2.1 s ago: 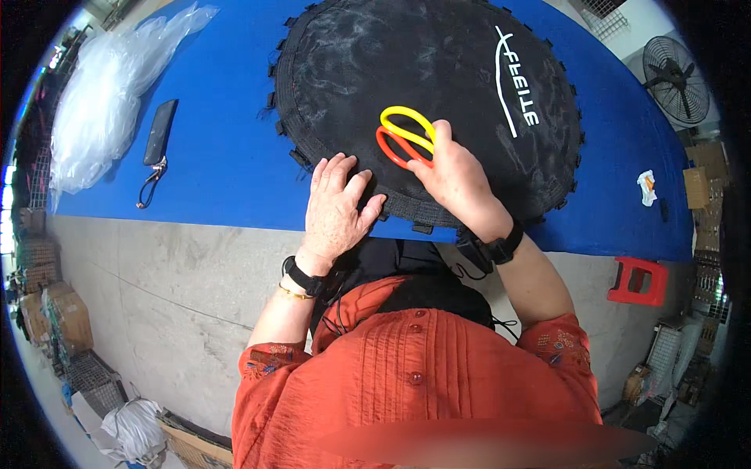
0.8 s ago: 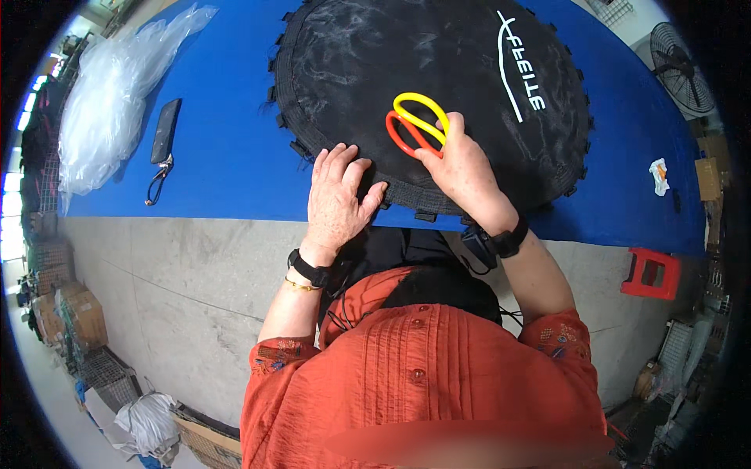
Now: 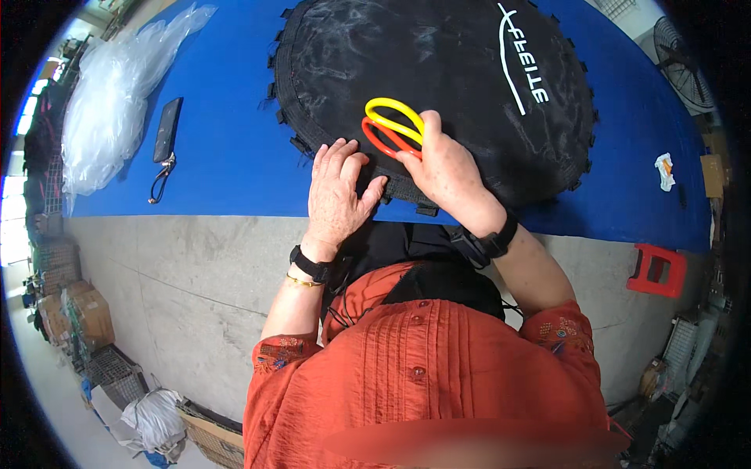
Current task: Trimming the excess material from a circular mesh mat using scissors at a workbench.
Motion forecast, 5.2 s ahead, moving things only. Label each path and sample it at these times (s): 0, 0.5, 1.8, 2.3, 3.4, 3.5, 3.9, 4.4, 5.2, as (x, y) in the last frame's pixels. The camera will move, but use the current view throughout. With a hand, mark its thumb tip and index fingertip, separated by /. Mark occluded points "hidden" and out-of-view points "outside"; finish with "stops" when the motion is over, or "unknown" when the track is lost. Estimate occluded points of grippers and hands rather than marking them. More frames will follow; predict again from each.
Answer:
scissors with red and yellow handles: (400, 134) (428, 128) (467, 161) (466, 165) (456, 158) (453, 150) (426, 139) (498, 132) (504, 167)
right hand: (404, 156)/(424, 128) (427, 147)/(449, 122) (464, 178)/(486, 148) (462, 186)/(483, 151) (454, 173)/(472, 144) (452, 167)/(471, 137) (430, 156)/(448, 131) (489, 147)/(515, 130) (495, 185)/(520, 161)

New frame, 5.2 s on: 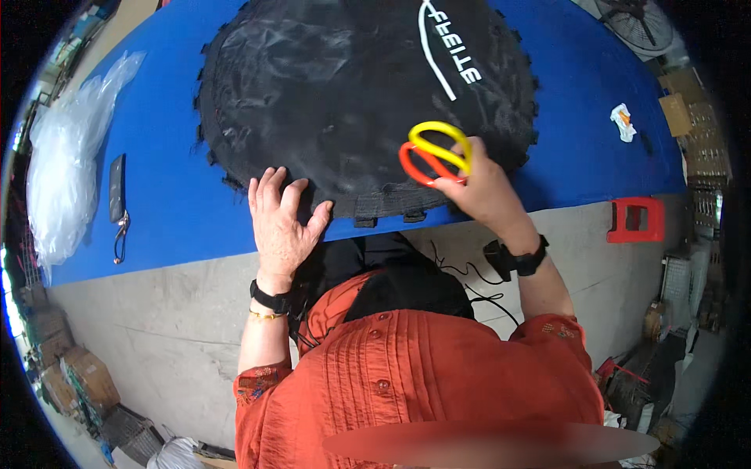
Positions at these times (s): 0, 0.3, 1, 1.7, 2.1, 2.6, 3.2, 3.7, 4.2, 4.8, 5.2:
scissors with red and yellow handles: (444, 158) (404, 169) (481, 149) (392, 167) (399, 170) (393, 179) (382, 174) (403, 171) (454, 159) (433, 164) (424, 168)
right hand: (437, 179)/(460, 148) (405, 191)/(423, 150) (478, 165)/(502, 117) (399, 186)/(405, 144) (404, 187)/(412, 152) (401, 190)/(406, 162) (390, 187)/(396, 160) (408, 183)/(416, 156) (454, 172)/(467, 148) (435, 176)/(445, 151) (427, 181)/(437, 157)

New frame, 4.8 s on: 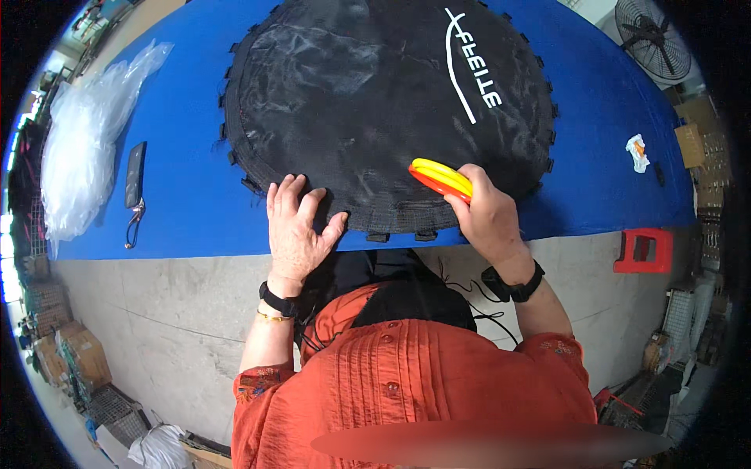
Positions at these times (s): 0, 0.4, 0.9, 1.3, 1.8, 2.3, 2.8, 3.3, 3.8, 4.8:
scissors with red and yellow handles: (448, 184) (439, 187) (515, 150) (524, 156) (526, 161) (524, 165) (473, 152) (376, 169) (356, 114) (378, 104)
right hand: (449, 196)/(461, 173) (442, 200)/(453, 178) (508, 161)/(529, 148) (512, 165)/(537, 152) (515, 167)/(538, 157) (519, 181)/(531, 168) (470, 172)/(470, 158) (375, 214)/(370, 184) (484, 173)/(496, 152) (490, 181)/(495, 162)

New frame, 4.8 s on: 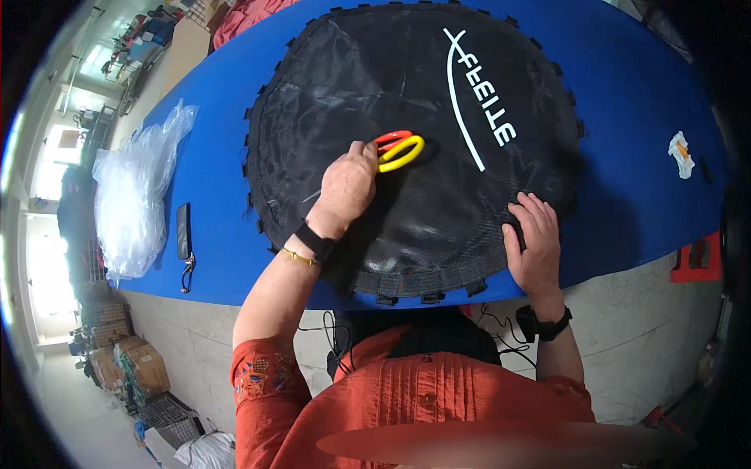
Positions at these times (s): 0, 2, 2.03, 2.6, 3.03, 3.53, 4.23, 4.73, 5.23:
scissors with red and yellow handles: (388, 156) (432, 116) (437, 120) (363, 104) (382, 112) (399, 112) (431, 114) (376, 114) (367, 200)
left hand: (366, 166)/(370, 149) (411, 127)/(413, 118) (415, 129)/(417, 120) (349, 118)/(349, 113) (368, 125)/(369, 117) (382, 126)/(382, 116) (413, 126)/(414, 116) (358, 127)/(359, 120) (347, 209)/(354, 193)

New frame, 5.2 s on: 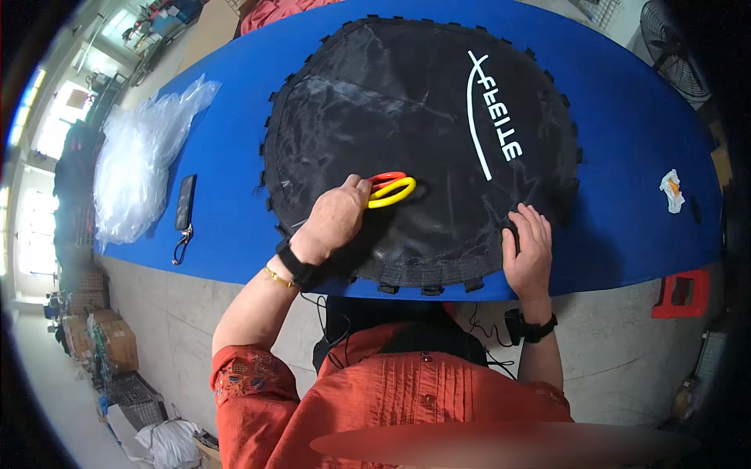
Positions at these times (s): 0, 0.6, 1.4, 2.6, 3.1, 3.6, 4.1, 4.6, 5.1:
scissors with red and yellow handles: (379, 193) (324, 213) (327, 240) (396, 271) (396, 273) (395, 273) (381, 246) (397, 270) (428, 272)
left hand: (358, 199)/(367, 185) (303, 224)/(312, 206) (304, 245)/(320, 231) (375, 275)/(392, 253) (373, 277)/(390, 254) (367, 278)/(384, 254) (358, 255)/(365, 237) (369, 274)/(387, 253) (397, 272)/(417, 254)

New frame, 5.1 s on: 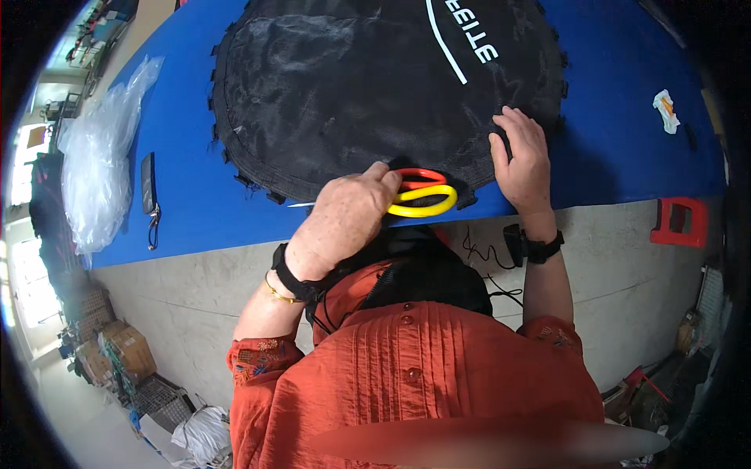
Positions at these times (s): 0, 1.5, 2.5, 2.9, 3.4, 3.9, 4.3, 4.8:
scissors with red and yellow handles: (410, 195) (440, 178) (409, 171) (334, 160) (298, 158) (307, 169) (310, 169) (340, 180)
left hand: (374, 200)/(394, 176) (410, 180)/(424, 157) (384, 185)/(389, 167) (309, 177)/(317, 159) (279, 173)/(281, 157) (289, 181)/(292, 165) (291, 183)/(291, 164) (319, 199)/(324, 174)
right hand: (496, 134)/(501, 117) (502, 133)/(501, 118) (515, 134)/(507, 109) (513, 134)/(507, 111) (452, 209)/(452, 177) (482, 180)/(480, 162) (451, 212)/(445, 188) (494, 176)/(485, 162)

